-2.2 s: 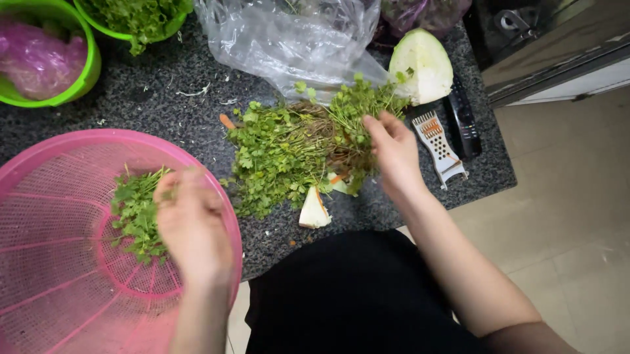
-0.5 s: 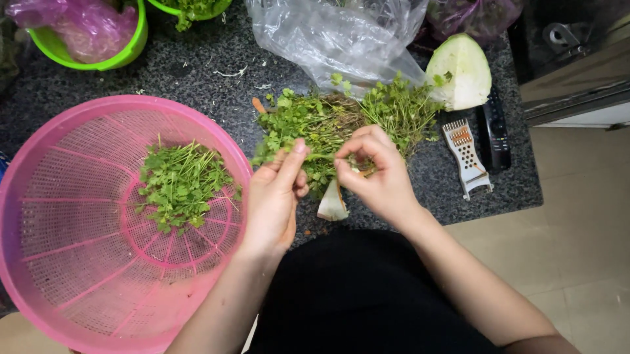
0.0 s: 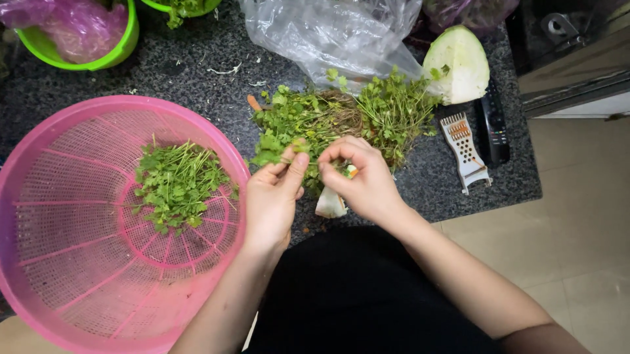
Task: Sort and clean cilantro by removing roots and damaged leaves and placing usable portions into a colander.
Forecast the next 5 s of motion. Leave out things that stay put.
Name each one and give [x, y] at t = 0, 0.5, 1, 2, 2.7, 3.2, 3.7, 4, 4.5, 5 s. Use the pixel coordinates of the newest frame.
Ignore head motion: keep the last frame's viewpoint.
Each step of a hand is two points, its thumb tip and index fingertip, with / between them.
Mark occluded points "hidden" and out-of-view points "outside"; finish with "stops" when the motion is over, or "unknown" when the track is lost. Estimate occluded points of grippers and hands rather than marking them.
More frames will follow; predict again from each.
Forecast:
small cilantro sprig: hidden hidden hidden hidden [312, 150] [321, 135] [316, 135] [317, 134] [319, 137] [327, 141]
left hand: [303, 157]/[304, 146] [176, 164]/[183, 173] [259, 174]/[248, 152] [257, 161]/[252, 142] [267, 175]/[265, 158] [307, 160]/[311, 143] [305, 131]/[309, 122] [298, 133]/[298, 120] [304, 136]/[306, 121] [314, 146]/[316, 136]
right hand: [323, 168]/[325, 164] [400, 114]/[419, 91] [328, 123]/[328, 118] [388, 128]/[392, 113] [334, 163]/[337, 157] [347, 135]/[347, 131] [342, 147]/[340, 140] [339, 146]/[345, 142] [337, 146]/[342, 141] [349, 139]/[346, 137]

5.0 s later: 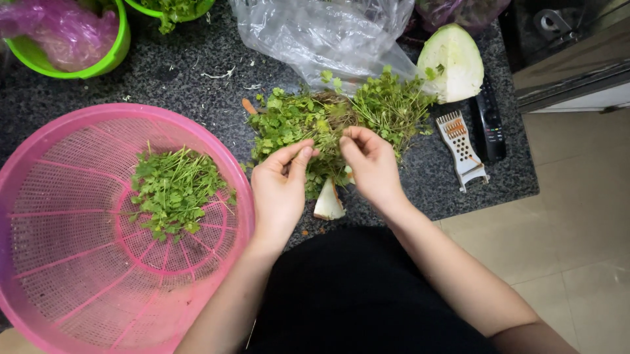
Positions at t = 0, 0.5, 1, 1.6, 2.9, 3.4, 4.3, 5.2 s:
long-stemmed cilantro sprig: hidden hidden hidden [300, 123] [292, 118] [287, 126] [225, 140] hidden
left hand: [308, 150]/[310, 139] [177, 161]/[167, 145] [239, 176]/[224, 152] [309, 149]/[292, 131] [312, 144]/[312, 139] [312, 144]/[315, 140] [270, 155]/[275, 151] [254, 179]/[257, 157]
right hand: [343, 142]/[340, 139] [406, 101]/[412, 90] [332, 148]/[332, 142] [336, 148]/[331, 146] [326, 154]/[321, 152] [329, 148]/[322, 148] [368, 122]/[362, 121] [332, 133]/[333, 126]

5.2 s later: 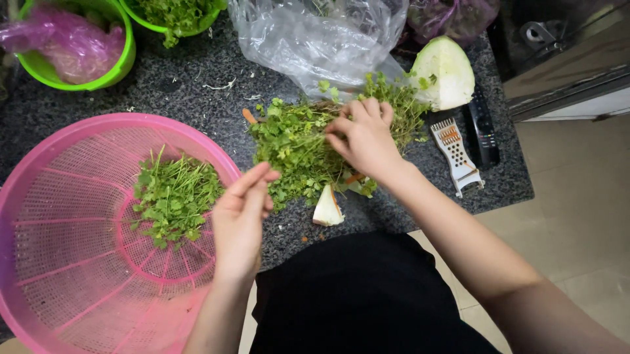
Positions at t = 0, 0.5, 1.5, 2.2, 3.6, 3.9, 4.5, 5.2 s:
branched cilantro sprig: hidden [324, 137] [317, 129] [322, 128] [323, 142] [311, 145] hidden hidden
left hand: [257, 183]/[260, 162] [304, 168]/[289, 135] [326, 139]/[330, 137] [329, 137]/[325, 129] [339, 148]/[341, 144] [335, 150]/[333, 142] [203, 195]/[195, 186] [322, 170]/[322, 159]
right hand: [331, 139]/[333, 132] [356, 137]/[351, 149] [361, 131]/[352, 142] [355, 137]/[347, 145] [353, 147]/[345, 148] [365, 147]/[357, 150] [365, 129]/[367, 125] [344, 162]/[350, 157]

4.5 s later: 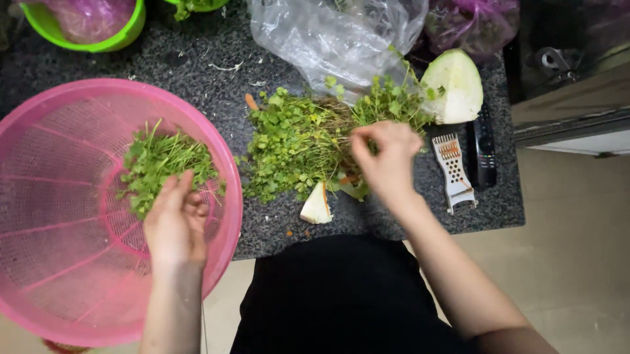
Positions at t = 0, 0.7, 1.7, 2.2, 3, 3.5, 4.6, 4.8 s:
cilantro sprig with yellow leaf: hidden [302, 150] [299, 157] [286, 165] [286, 163] [224, 156] hidden hidden
left hand: [181, 180]/[176, 169] [305, 173]/[307, 162] [305, 164]/[296, 149] [313, 175]/[300, 160] [303, 168]/[304, 160] [264, 159]/[265, 155] [232, 179]/[224, 160] [285, 189]/[288, 166]
right hand: [357, 136]/[360, 132] [328, 169]/[335, 164] [324, 177]/[318, 180] [330, 160]/[322, 165] [318, 172]/[312, 169] [368, 139]/[364, 138] [322, 152]/[326, 145] [324, 142]/[327, 137]

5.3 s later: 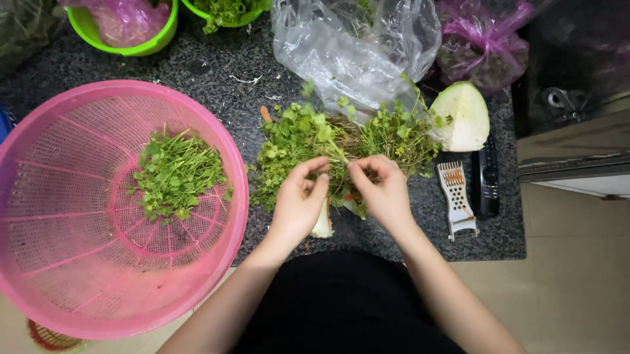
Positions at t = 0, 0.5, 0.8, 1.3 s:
large leafy cilantro sprig: [325, 133] [289, 148] [290, 150] [312, 136]
left hand: [327, 178]/[325, 159] [317, 163]/[313, 157] [316, 168]/[312, 158] [311, 169]/[312, 159]
right hand: [352, 168]/[353, 168] [336, 182]/[337, 181] [330, 186]/[330, 178] [331, 186]/[325, 184]

